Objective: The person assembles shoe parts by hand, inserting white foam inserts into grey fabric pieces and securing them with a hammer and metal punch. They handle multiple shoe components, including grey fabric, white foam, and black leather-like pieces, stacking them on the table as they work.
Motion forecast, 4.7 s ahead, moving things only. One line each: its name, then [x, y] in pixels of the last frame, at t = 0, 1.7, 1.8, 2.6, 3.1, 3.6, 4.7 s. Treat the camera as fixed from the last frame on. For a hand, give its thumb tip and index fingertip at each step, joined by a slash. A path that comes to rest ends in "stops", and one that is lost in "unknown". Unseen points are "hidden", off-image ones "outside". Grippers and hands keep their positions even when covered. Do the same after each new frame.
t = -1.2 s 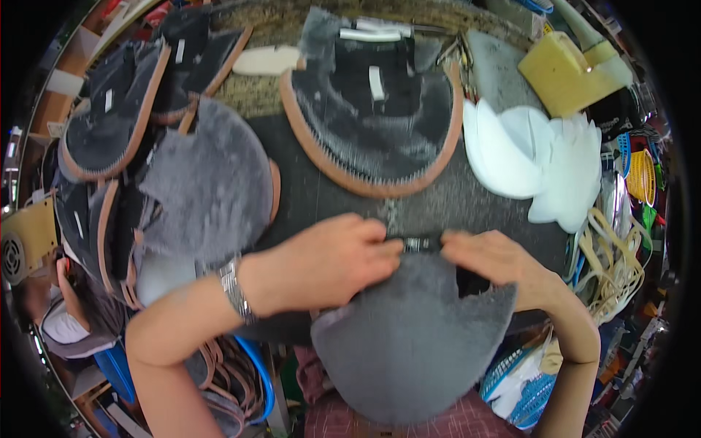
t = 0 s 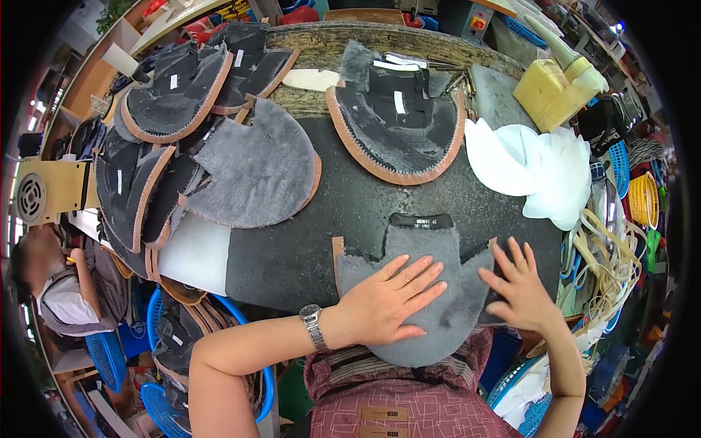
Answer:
grey fur-lined shoe upper with tan trim: [416, 293] [389, 294] [368, 281] [254, 159] stops
fur-lined shoe upper with yellow sticker: [396, 120] [396, 120] [396, 120] [409, 104] [391, 220] [392, 219] [415, 250]
white half-moon foam insert: [495, 162] [495, 162] [495, 162] [486, 165] [535, 170] [394, 295] [398, 327]
left hand: [419, 335]/[443, 285] [368, 267]/[363, 234] [333, 243]/[326, 216] [364, 132]/[372, 108] [387, 349]/[399, 305] [366, 284]/[354, 240] [401, 252]/[407, 228]
right hand: [486, 308]/[482, 273] [409, 237]/[410, 209] [412, 220]/[411, 189] [489, 164]/[503, 154] [548, 162]/[534, 151] [419, 288]/[413, 270] [460, 242]/[460, 221]

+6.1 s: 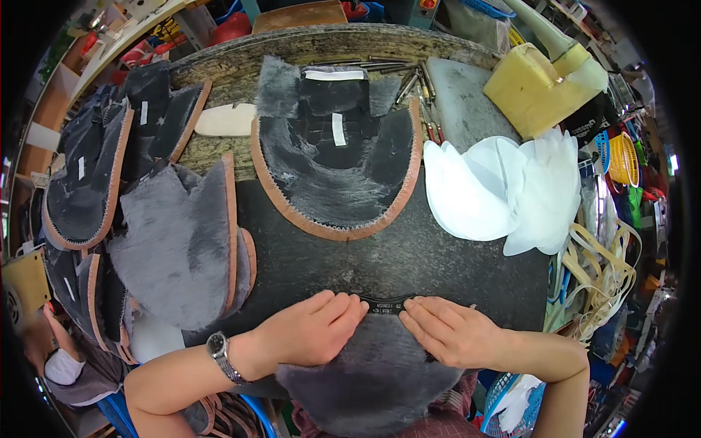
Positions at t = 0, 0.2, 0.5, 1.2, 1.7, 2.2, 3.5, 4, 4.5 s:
grey fur-lined shoe upper with tan trim: [181, 241] [181, 241] [181, 241] [181, 241] [181, 241] [181, 241] [164, 202] [160, 203] [296, 263]
fur-lined shoe upper with yellow sticker: [372, 367] [372, 370] [366, 367] [379, 357] [382, 358] [383, 359] [214, 283] [205, 287] [177, 291]
left hand: [346, 324]/[358, 311] [348, 336]/[370, 319] [340, 325]/[373, 315] [394, 376]/[397, 325] [387, 371]/[383, 324] [387, 363]/[375, 315] [156, 231]/[152, 227] [145, 234]/[141, 225] [94, 247]/[92, 240]
right hand: [429, 339]/[411, 313] [433, 354]/[407, 316] [446, 384]/[421, 380] [447, 378]/[420, 375] [442, 314]/[426, 303] [431, 328]/[410, 324] [177, 168]/[185, 176] [180, 195]/[183, 189] [299, 188]/[288, 160]

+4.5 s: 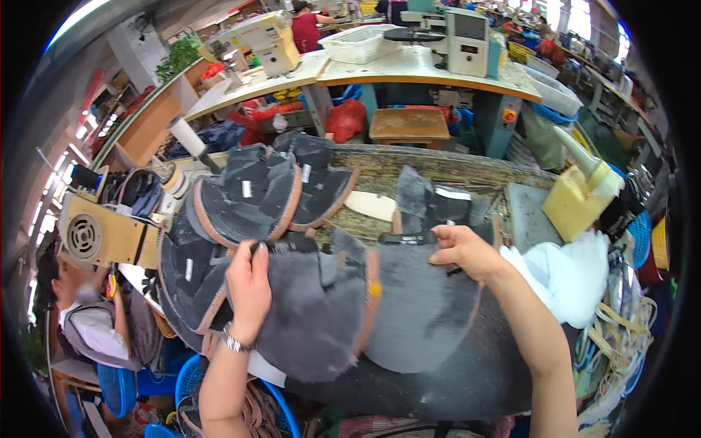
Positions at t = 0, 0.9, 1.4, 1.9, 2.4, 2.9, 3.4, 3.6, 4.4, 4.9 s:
grey fur-lined shoe upper with tan trim: [422, 304] [434, 414] [431, 404] [418, 395] [433, 394] [421, 396] [457, 432] [462, 432] outside outside
left hand: [265, 250]/[263, 245] [415, 382]/[414, 373] [404, 370]/[405, 362] [477, 412]/[464, 405] [420, 393]/[423, 394] [373, 363]/[385, 332] [410, 401]/[450, 366] [418, 410]/[429, 401] outside outside
right hand: [431, 261]/[424, 244] [443, 388]/[453, 377] [467, 377]/[485, 353] [486, 372]/[479, 367] [488, 377]/[494, 368] [458, 394]/[450, 378] [507, 377]/[483, 367] [509, 377]/[484, 360] outside/[270, 419] outside/[244, 434]

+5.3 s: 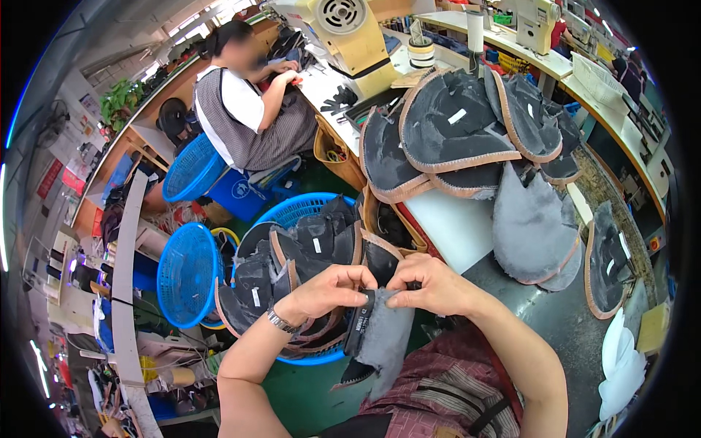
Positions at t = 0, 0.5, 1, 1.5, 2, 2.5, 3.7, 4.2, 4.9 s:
grey fur-lined shoe upper with tan trim: [380, 334] [384, 315] [381, 307] [341, 208] [328, 207] [308, 220] hidden hidden hidden
grey fur-lined shoe upper with tan trim: [608, 266] [608, 266] [608, 266] [608, 266] [608, 266] [608, 266] [554, 338] [558, 339] [575, 341]
white half-moon foam insert: [612, 345] [612, 345] [612, 345] [612, 345] [612, 345] [612, 345] [612, 345] [612, 345] [597, 338]
pile of white foam inserts: [624, 374] [624, 374] [624, 374] [624, 374] [624, 374] [624, 374] [617, 380] [622, 377] [623, 393]
left hand: [364, 303]/[372, 293] [365, 295]/[365, 281] [354, 276]/[361, 267] [308, 202]/[305, 192] [308, 204]/[307, 198] [263, 234]/[264, 222] [575, 319]/[604, 301] [508, 400]/[532, 388] [598, 376]/[615, 359]
right hand: [391, 306]/[391, 294] [388, 291]/[390, 280] [388, 276]/[388, 262] [425, 264]/[428, 239] [469, 314]/[470, 296] [530, 331]/[539, 313] [616, 378]/[627, 365] [624, 389]/[626, 389] unknown

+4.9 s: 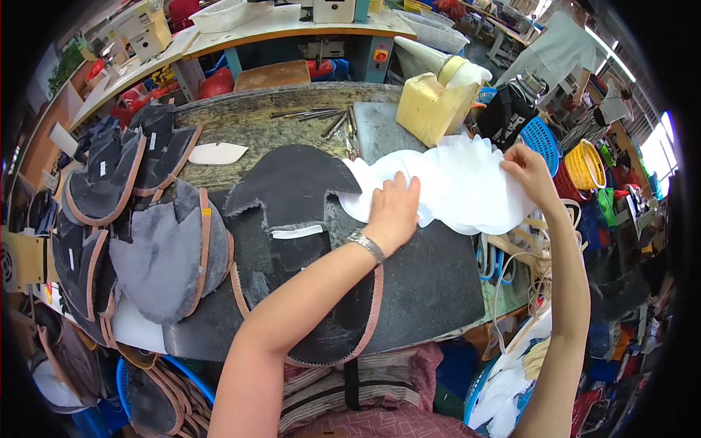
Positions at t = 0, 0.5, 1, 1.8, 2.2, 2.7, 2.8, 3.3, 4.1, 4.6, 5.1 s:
grey fur-lined shoe upper with tan trim: [305, 257] [305, 257] [305, 257] [305, 257] [305, 257] [305, 257] [305, 257] [305, 257] [308, 292] [322, 300] [318, 339]
white half-moon foam insert: [372, 195] [396, 177] [416, 184] [325, 188] [354, 199] [340, 269] [328, 325] [318, 337] [308, 363] [319, 369] hidden
pile of white foam inserts: [473, 184] [460, 179] [466, 179] [446, 183] [461, 183] [442, 182] stops
left hand: [412, 219]/[412, 186] [386, 180]/[385, 181] [419, 195]/[413, 185] [296, 186]/[302, 186] [269, 214]/[275, 217] [308, 300]/[293, 262] [284, 323]/[251, 263] [286, 335]/[264, 289] [289, 274]/[292, 254] [283, 273]/[273, 252] [294, 290]/[297, 273]
right hand: [501, 163]/[506, 163] [423, 190]/[421, 182] [415, 215]/[407, 183] [468, 178]/[475, 161] [485, 175]/[486, 161] [382, 282]/[368, 269] [372, 312]/[359, 308] [360, 319]/[366, 319] [335, 261]/[333, 252] [340, 274]/[325, 254] [341, 291]/[335, 280]

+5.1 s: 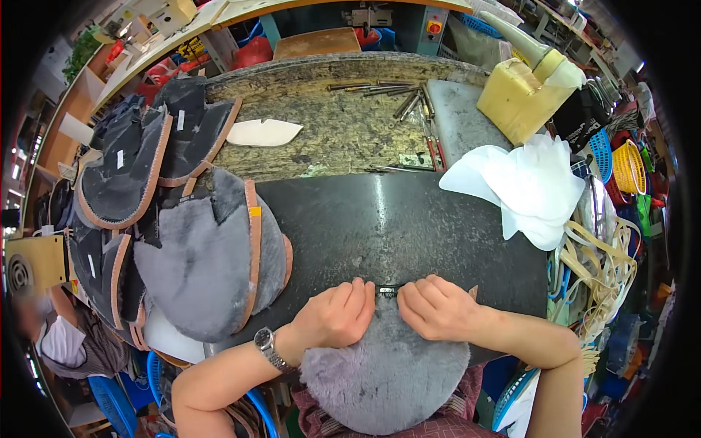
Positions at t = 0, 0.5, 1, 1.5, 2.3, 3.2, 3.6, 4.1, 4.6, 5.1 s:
fur-lined shoe upper with yellow sticker: [197, 263] [197, 263] [197, 263] [197, 263] [173, 282] hidden hidden hidden hidden hidden
grey fur-lined shoe upper with tan trim: [386, 361] [382, 352] [389, 361] [387, 365] [185, 360] [222, 133] [282, 119] [259, 110] stops
bunch of black shoe uppers with tan trim: [123, 169] [123, 169] [123, 169] [123, 169] [123, 169] [123, 169] [123, 169] [143, 172] [115, 226] [193, 240]
left hand: [361, 306]/[366, 288] [349, 326]/[368, 308] [376, 336]/[398, 303] [406, 363]/[411, 317] [165, 305]/[164, 287] [239, 166]/[223, 144] [116, 139]/[94, 134] [135, 129]/[102, 115] [136, 195]/[87, 112] [128, 300]/[117, 306]
right hand: [414, 309]/[409, 297] [430, 331]/[410, 301] [446, 391]/[415, 389] [439, 388]/[426, 367] [325, 323]/[287, 320] [325, 123]/[348, 72] [373, 159]/[374, 120] [255, 233]/[247, 202] [158, 144]/[183, 77] [168, 160]/[174, 160]

